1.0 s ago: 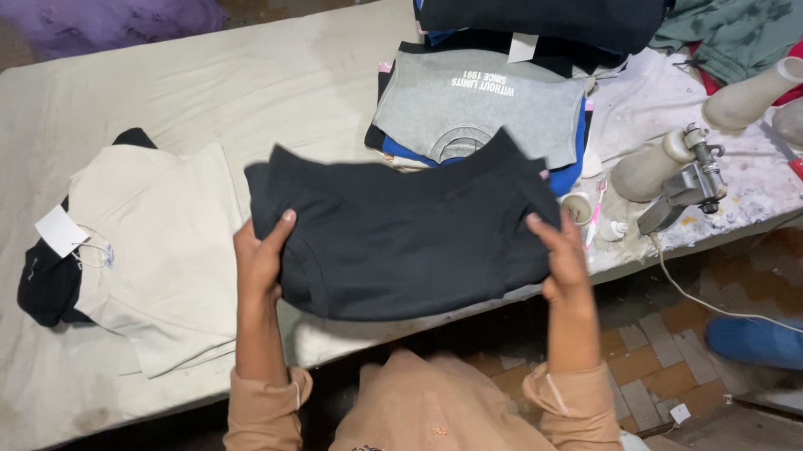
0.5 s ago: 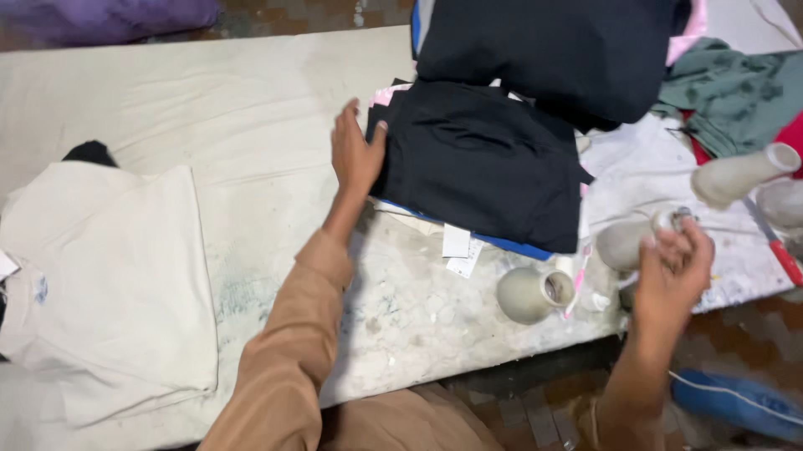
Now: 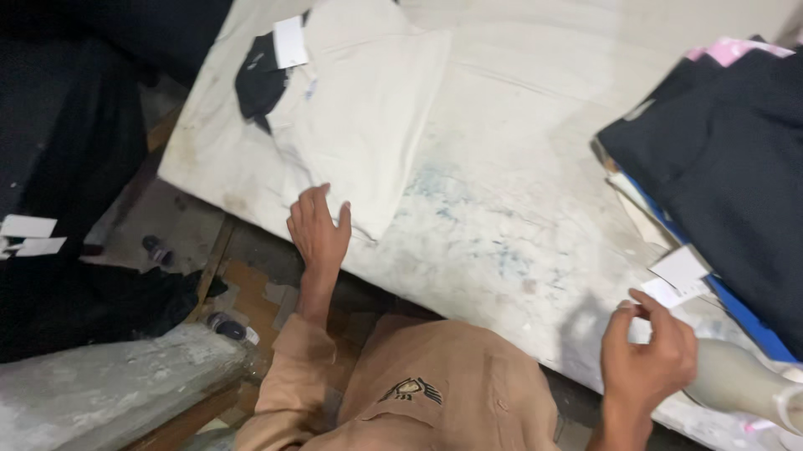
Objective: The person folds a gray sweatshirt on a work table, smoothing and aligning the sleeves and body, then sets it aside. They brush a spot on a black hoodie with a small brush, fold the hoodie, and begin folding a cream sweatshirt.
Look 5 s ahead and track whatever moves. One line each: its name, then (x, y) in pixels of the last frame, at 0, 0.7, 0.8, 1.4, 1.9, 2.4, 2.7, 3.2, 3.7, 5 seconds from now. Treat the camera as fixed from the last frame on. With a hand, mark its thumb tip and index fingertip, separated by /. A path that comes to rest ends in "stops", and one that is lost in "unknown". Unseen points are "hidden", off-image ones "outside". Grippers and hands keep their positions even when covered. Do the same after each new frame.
cream sweatshirt: (358, 119) (356, 128) (359, 122) (390, 248) (488, 423) (519, 238) (469, 204) (451, 217) (459, 214) (471, 219)
left hand: (349, 207)/(328, 187) (328, 143)/(307, 124) (333, 142)/(322, 129) (428, 409)/(454, 412) (292, 412)/(299, 391) (366, 110)/(353, 53) (390, 282)/(374, 282) (371, 289)/(379, 295) (339, 280)/(345, 288) (396, 168)/(354, 156)
right hand: (636, 318)/(633, 305) (526, 325)/(528, 323) (523, 324)/(526, 321) (477, 322)/(472, 286) outside (716, 194)/outside (546, 328)/(575, 319) (511, 354)/(507, 354) (471, 340)/(475, 334) outside

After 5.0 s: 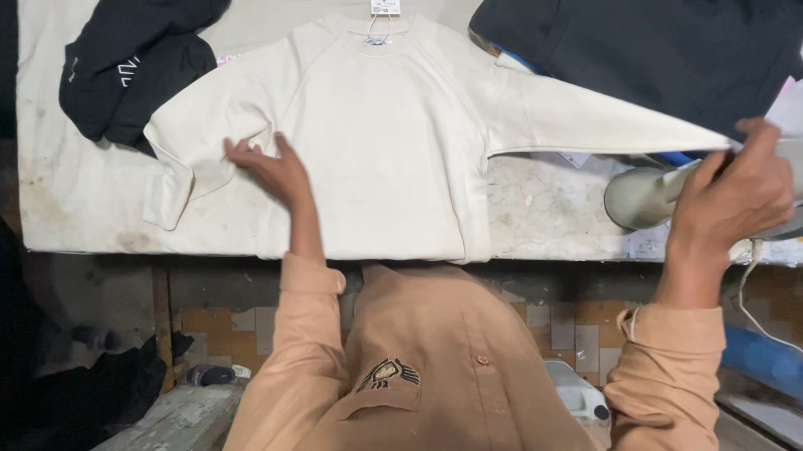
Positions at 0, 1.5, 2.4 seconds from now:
cream sweatshirt: (376, 144) (376, 163) (380, 172)
left hand: (286, 127)/(235, 131) (442, 254)/(448, 217) (365, 255)/(373, 265)
right hand: (722, 166)/(729, 148) (465, 234)/(475, 206) (461, 276)/(456, 270)

